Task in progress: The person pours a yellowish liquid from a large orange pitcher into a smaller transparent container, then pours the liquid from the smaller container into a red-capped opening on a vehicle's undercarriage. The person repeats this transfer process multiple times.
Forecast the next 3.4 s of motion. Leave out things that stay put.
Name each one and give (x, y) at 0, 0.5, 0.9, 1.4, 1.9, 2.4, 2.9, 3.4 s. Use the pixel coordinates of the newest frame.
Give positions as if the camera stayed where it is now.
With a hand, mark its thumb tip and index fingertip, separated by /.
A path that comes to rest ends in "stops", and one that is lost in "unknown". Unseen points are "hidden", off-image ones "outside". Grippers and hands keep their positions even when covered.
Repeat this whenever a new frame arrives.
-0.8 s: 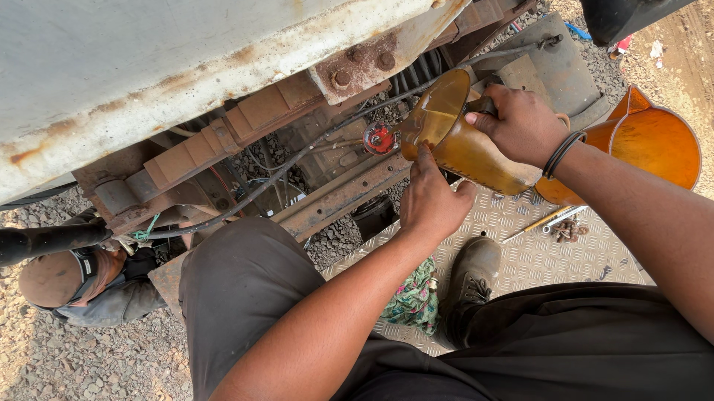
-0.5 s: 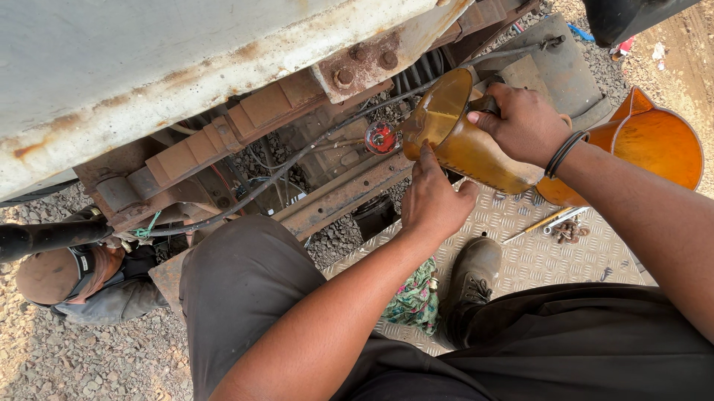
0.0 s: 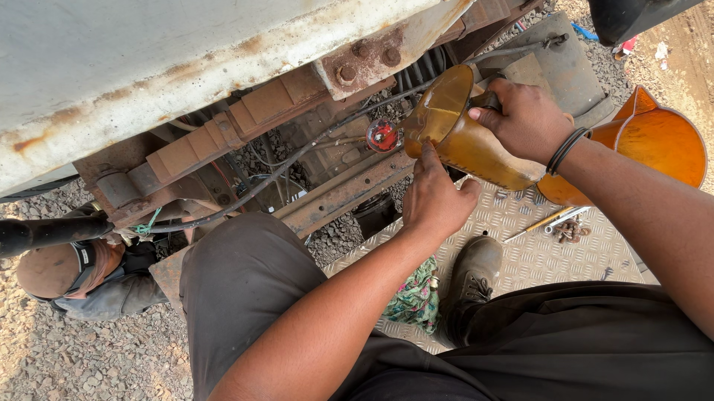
right hand: (471, 114)/(491, 103) (471, 114)/(490, 99) (466, 112)/(487, 97) (464, 110)/(485, 94) (465, 109)/(485, 92) stops

